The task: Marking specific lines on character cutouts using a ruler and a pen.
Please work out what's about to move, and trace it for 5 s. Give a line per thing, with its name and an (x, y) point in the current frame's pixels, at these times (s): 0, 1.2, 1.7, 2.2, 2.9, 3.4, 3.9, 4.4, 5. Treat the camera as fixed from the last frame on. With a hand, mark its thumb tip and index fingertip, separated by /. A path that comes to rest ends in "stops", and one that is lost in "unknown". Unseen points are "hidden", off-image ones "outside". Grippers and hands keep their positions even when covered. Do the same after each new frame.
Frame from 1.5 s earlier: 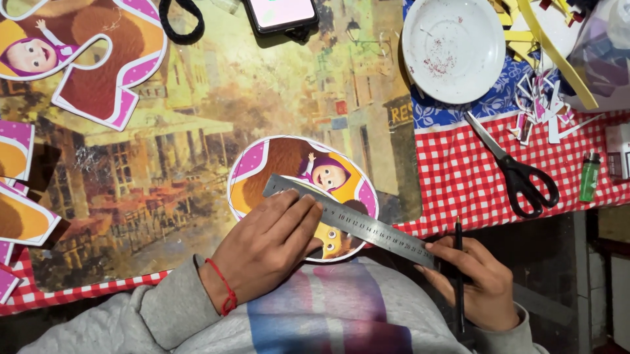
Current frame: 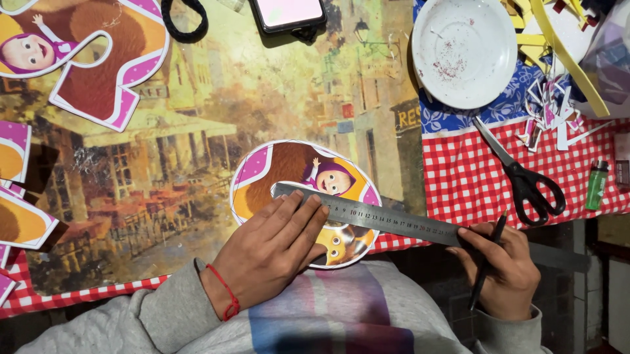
O-shaped cartoon character cutout: (305, 204) (306, 204) (304, 204) (305, 204) (303, 205) (302, 206) (303, 208) (299, 211) (293, 215)
steel ruler: (431, 229) (430, 229) (424, 232) (420, 231) (419, 231) (420, 231) (424, 235) (449, 237) (459, 243)
black pen: (487, 263) (505, 264) (409, 187) (345, 177) (357, 179) (379, 183) (461, 250) (501, 274) (517, 271)
left hand: (322, 249)/(321, 209) (324, 250)/(321, 208) (321, 251)/(319, 209) (317, 254)/(307, 223) (319, 254)/(309, 222) (319, 252)/(317, 208) (320, 252)/(316, 217) (312, 249)/(276, 180) (314, 244)/(298, 228)
right hand: (452, 251)/(467, 228) (462, 252)/(481, 227) (337, 194)/(332, 184) (300, 182)/(298, 178) (312, 188)/(309, 181) (331, 188)/(327, 186) (434, 261)/(441, 226) (486, 266)/(488, 245) (480, 261)/(498, 245)

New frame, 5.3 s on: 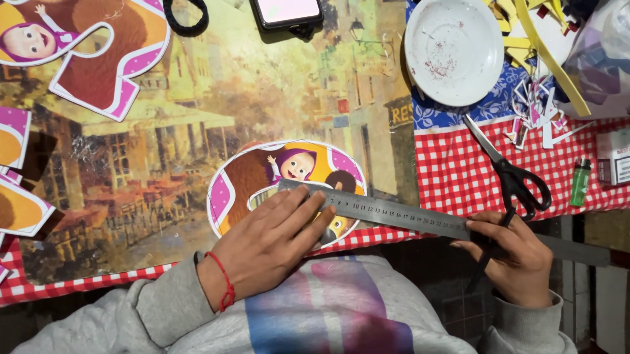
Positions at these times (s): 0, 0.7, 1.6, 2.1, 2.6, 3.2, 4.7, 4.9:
O-shaped cartoon character cutout: (286, 197) (286, 191) (286, 194) (285, 193) (286, 194) (285, 194) (289, 192) (299, 200)
steel ruler: (443, 226) (441, 205) (441, 195) (440, 193) (435, 193) (435, 192) (477, 204) (474, 210)
black pen: (490, 251) (506, 231) (503, 217) (450, 232) (353, 182) (370, 193) (541, 250) (525, 252)
left hand: (311, 241)/(330, 209) (318, 241)/(329, 201) (319, 243)/(329, 200) (317, 240)/(329, 200) (313, 242)/(319, 210) (314, 237)/(322, 203) (296, 243)/(263, 179) (295, 238)/(269, 197)
right hand: (458, 241)/(474, 220) (471, 223)/(488, 202) (470, 211)/(483, 195) (400, 202)/(395, 188) (313, 181)/(307, 173) (331, 184)/(328, 178) (509, 245)/(530, 218) (491, 249)/(513, 224)

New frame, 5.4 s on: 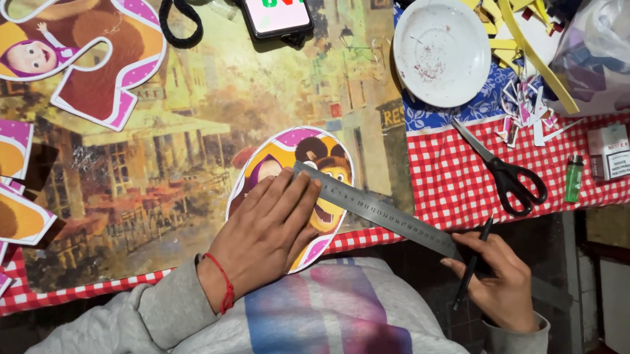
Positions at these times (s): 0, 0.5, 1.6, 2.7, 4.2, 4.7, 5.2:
O-shaped cartoon character cutout: (290, 200) (289, 201) (278, 205) stops
steel ruler: (429, 237) (453, 222) (448, 225) (437, 222) (418, 210) (421, 212) (424, 213)
black pen: (474, 262) (500, 244) (500, 244) (511, 242) (367, 177) (377, 177) (430, 203)
left hand: (317, 232)/(312, 184) (316, 234)/(315, 186) (312, 242)/(318, 203) (314, 239)/(314, 196) (311, 236)/(310, 192) (313, 238)/(310, 195) (312, 236)/(311, 198)
right hand: (446, 263)/(458, 234) (473, 243)/(482, 217) (478, 245)/(482, 221) (475, 252)/(492, 217) (325, 172)/(320, 170) (337, 172)/(334, 174) (407, 175)/(401, 163)

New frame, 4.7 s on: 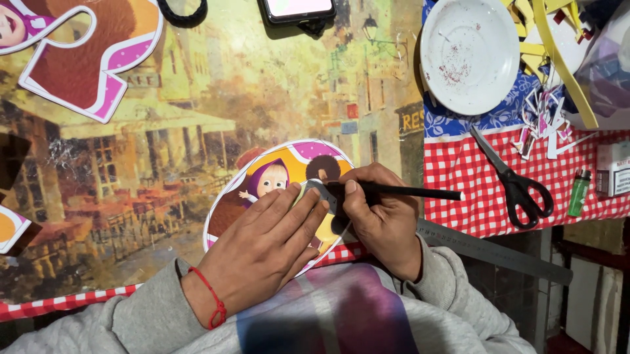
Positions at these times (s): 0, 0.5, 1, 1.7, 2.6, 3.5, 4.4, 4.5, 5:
O-shaped cartoon character cutout: (281, 208) (283, 211) (283, 219) (295, 227) (307, 223) (311, 218) stops
steel ruler: (441, 236) (445, 238) (455, 241) (453, 231) (410, 276) (399, 269) stops
black pen: (394, 191) (449, 224) (484, 259) (491, 289) (451, 308) stops
left hand: (320, 253)/(320, 206) (320, 251)/(321, 210) (317, 256)/(317, 214) (309, 280)/(297, 211) (327, 261)/(321, 216) (332, 261)/(318, 211) stops
right hand: (349, 181)/(345, 182) (427, 192)/(421, 178) (485, 272)/(478, 234) (470, 266)/(481, 248) (419, 295)/(434, 273) (412, 298)/(430, 274) stops

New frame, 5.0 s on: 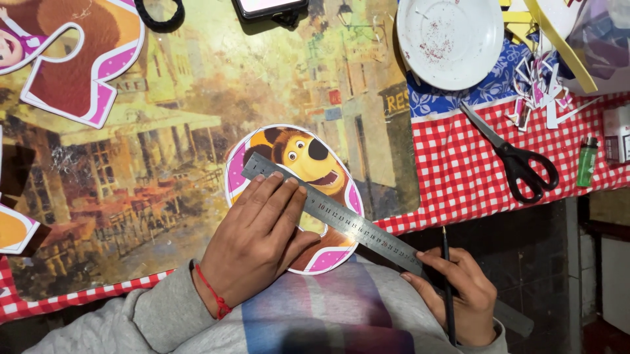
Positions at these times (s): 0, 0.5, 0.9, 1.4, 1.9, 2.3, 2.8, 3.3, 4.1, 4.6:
O-shaped cartoon character cutout: (294, 199) (295, 199) (297, 199) (294, 200) (290, 200) (291, 200) (291, 201) (293, 199) (296, 200) (283, 166)
steel ruler: (387, 246) (387, 245) (388, 246) (385, 248) (380, 247) (381, 248) (381, 247) (382, 246) (391, 244) (438, 185)
black pen: (448, 285) (448, 286) (512, 283) (370, 173) (345, 151) (354, 151) (360, 155) (440, 201) (451, 286) (498, 255)
left hand: (320, 238)/(300, 191) (319, 239)/(300, 191) (319, 238)/(302, 191) (316, 239)/(299, 192) (316, 239)/(296, 189) (316, 238)/(298, 190) (316, 241)/(298, 192) (315, 237)/(298, 190) (316, 241)/(298, 190) (294, 235)/(289, 188)
right hand: (407, 276)/(424, 251) (406, 278)/(422, 253) (490, 279)/(489, 265) (316, 179)/(306, 165) (301, 158)/(295, 152) (311, 167)/(306, 165) (318, 172)/(315, 172) (388, 173)/(371, 161) (414, 275)/(427, 244) (451, 238)/(476, 209)

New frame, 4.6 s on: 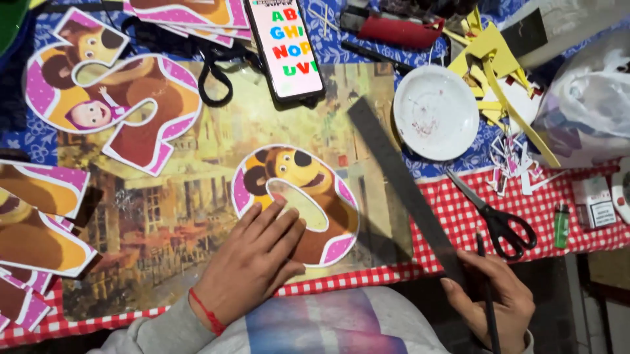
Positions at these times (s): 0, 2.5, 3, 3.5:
O-shaped cartoon character cutout: (295, 205) (304, 237) (285, 205) (286, 208)
steel ruler: (431, 228) (429, 253) (401, 231) (400, 250)
black pen: (488, 295) hidden (452, 272) (463, 278)
left hand: (301, 267)/(299, 224) (299, 315)/(282, 242) (300, 243)/(309, 209) (298, 253)/(310, 229)
right hand: (445, 278)/(466, 251) (517, 257)/(544, 226) (426, 266)/(435, 236) (438, 274)/(440, 247)

